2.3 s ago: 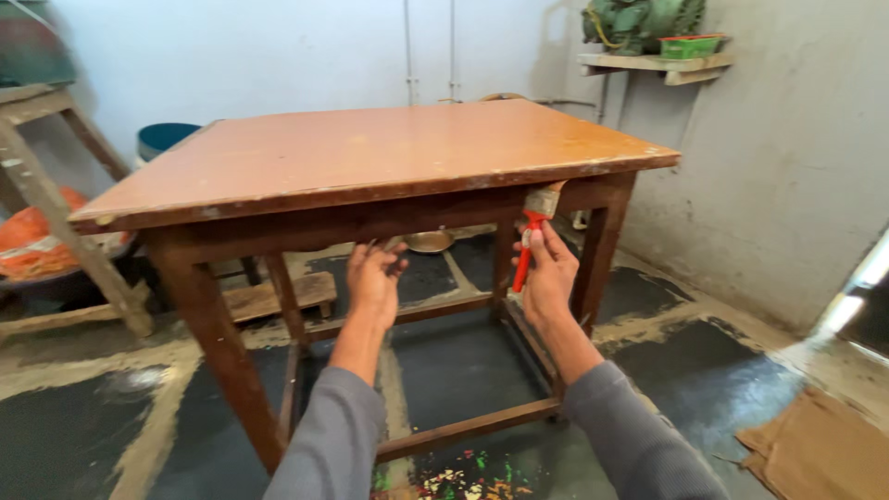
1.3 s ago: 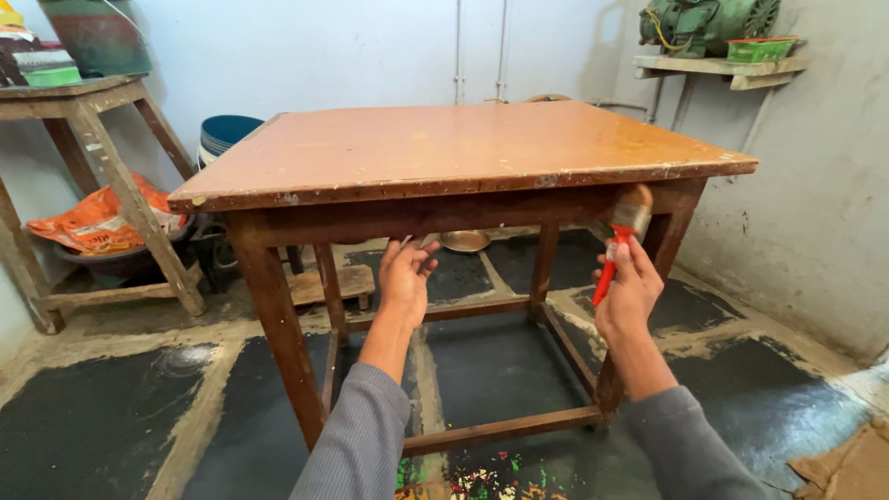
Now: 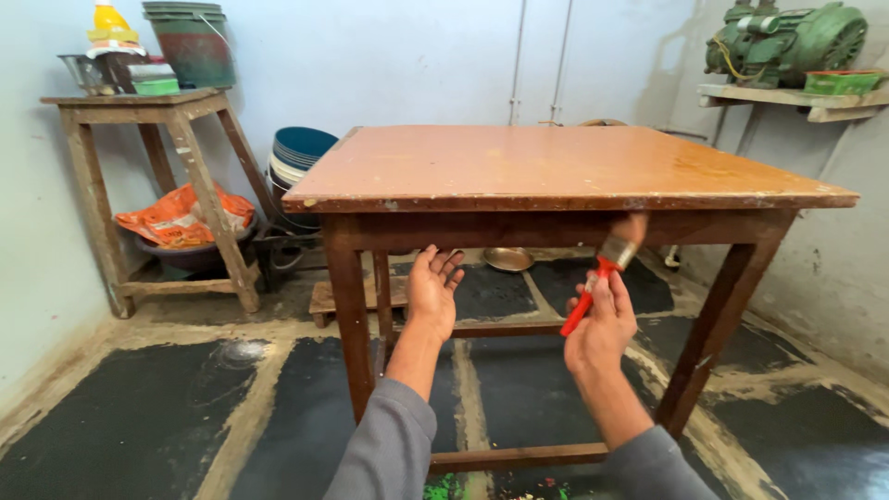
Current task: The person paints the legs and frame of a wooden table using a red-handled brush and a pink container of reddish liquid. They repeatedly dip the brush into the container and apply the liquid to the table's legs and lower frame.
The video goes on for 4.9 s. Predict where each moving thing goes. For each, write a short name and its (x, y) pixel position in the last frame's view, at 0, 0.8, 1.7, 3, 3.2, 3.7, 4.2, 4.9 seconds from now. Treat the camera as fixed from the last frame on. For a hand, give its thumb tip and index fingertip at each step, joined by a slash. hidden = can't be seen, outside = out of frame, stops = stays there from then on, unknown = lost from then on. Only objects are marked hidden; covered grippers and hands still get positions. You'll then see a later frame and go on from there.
red-handled paintbrush: (606, 269) (354, 279) (468, 273) outside outside outside outside outside
left hand: (431, 249)/(442, 244) (333, 279)/(347, 269) (386, 293)/(403, 286) outside outside outside outside outside
right hand: (598, 280)/(604, 263) (361, 297)/(363, 273) (463, 279)/(468, 263) outside outside outside/(441, 496) outside/(319, 495) outside

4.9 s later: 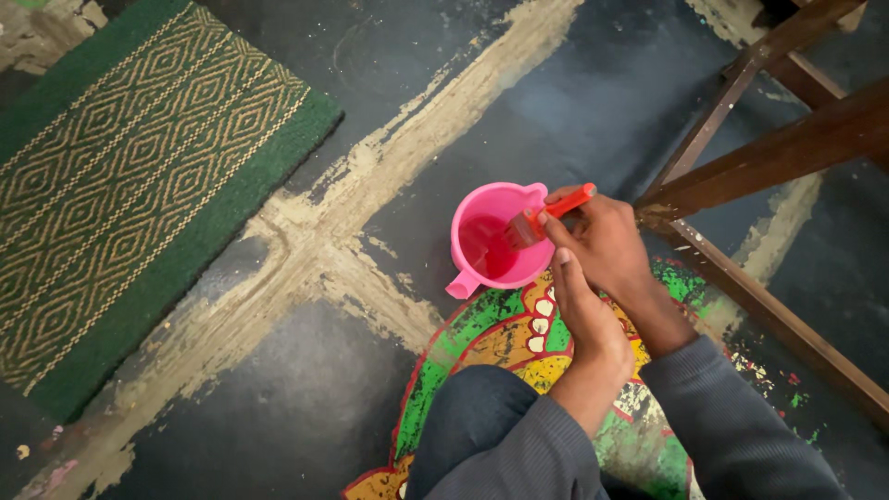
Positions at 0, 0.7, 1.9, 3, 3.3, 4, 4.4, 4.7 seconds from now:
red-handled paintbrush: (546, 215) (601, 211) (787, 387) outside outside hidden hidden hidden
left hand: (561, 253)/(566, 226) (564, 267)/(587, 239) (684, 334)/(697, 327) outside outside outside outside outside
right hand: (541, 217)/(547, 202) (625, 200)/(627, 190) (815, 426)/(802, 411) outside outside unknown

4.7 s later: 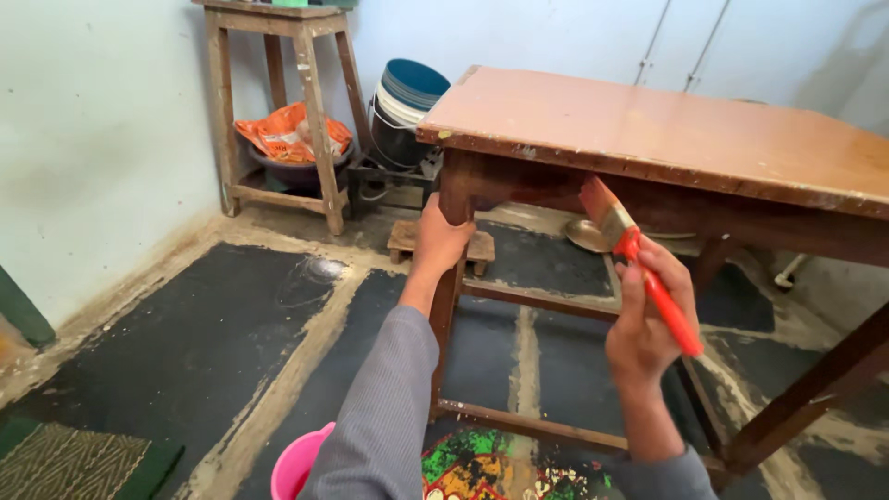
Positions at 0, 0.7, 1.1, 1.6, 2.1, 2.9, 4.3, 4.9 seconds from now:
red-handled paintbrush: (632, 250) (527, 223) (447, 215) (466, 213) (566, 212) (509, 209) (519, 226) (615, 235)
right hand: (634, 266)/(644, 250) (515, 231)/(510, 220) (458, 258)/(431, 230) (482, 256)/(452, 223) (560, 218)/(566, 202) (503, 221)/(508, 210) (520, 250)/(505, 235) (593, 245)/(594, 237)

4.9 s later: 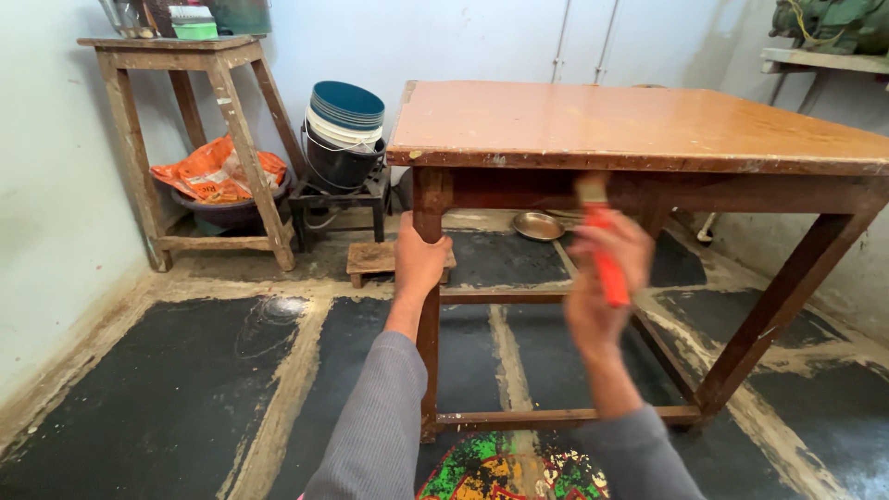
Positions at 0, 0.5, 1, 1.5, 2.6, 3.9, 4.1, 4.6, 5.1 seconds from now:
red-handled paintbrush: (597, 226) (595, 212) (543, 250) (585, 229) (432, 238) (440, 435) (399, 478) outside (383, 483)
left hand: (447, 235)/(428, 215) (446, 236)/(428, 217) (446, 236)/(430, 216) (447, 236)/(428, 214) (444, 232)/(429, 221) (357, 479)/(334, 458) outside outside outside
right hand: (578, 239)/(579, 230) (606, 218)/(610, 205) (541, 269)/(541, 260) (567, 244)/(569, 234) (435, 277)/(416, 255) (454, 433)/(448, 422) (405, 472)/(404, 459) outside/(338, 498) (387, 475)/(389, 464)

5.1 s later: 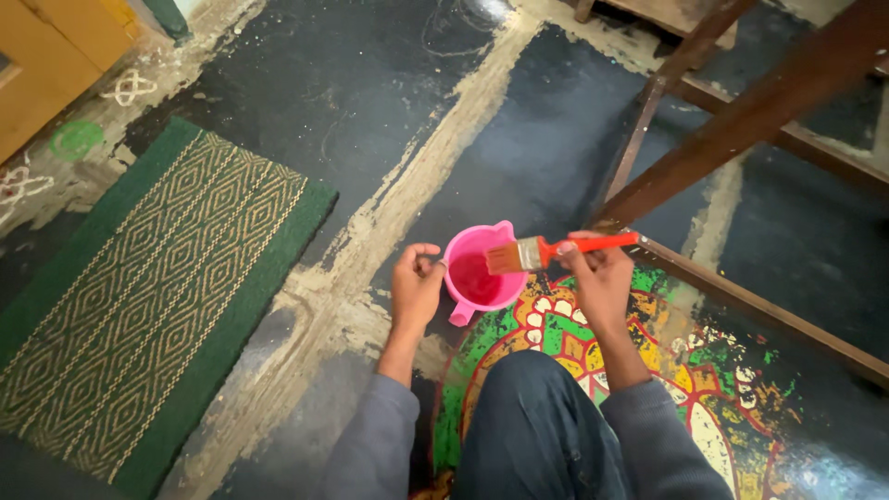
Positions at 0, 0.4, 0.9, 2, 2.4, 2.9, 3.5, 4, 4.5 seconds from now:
red-handled paintbrush: (556, 250) (589, 262) (738, 326) outside outside outside outside outside outside
left hand: (444, 264)/(438, 252) (461, 272)/(455, 263) (635, 283)/(633, 261) outside outside outside outside outside outside
right hand: (565, 246)/(570, 236) (613, 267)/(610, 263) (761, 351)/(753, 343) outside outside outside outside outside outside

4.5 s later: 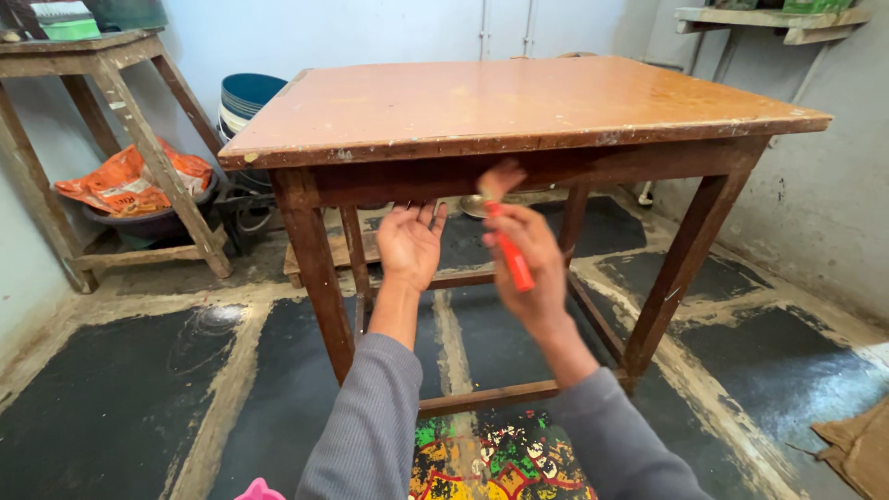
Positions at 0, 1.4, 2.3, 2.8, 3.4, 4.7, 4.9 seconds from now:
red-handled paintbrush: (497, 218) (541, 209) (387, 203) (480, 224) (488, 192) (577, 200) (515, 218)
left hand: (405, 207)/(413, 192) (332, 212)/(395, 190) (331, 224)/(390, 193) (338, 226)/(392, 193) (330, 226)/(383, 197) (331, 223)/(385, 189) (339, 225)/(393, 196)
right hand: (490, 238)/(492, 221) (551, 215)/(557, 204) (384, 223)/(390, 208) (466, 234)/(468, 226) (491, 201)/(492, 191) (578, 207)/(585, 197) (498, 229)/(496, 219)

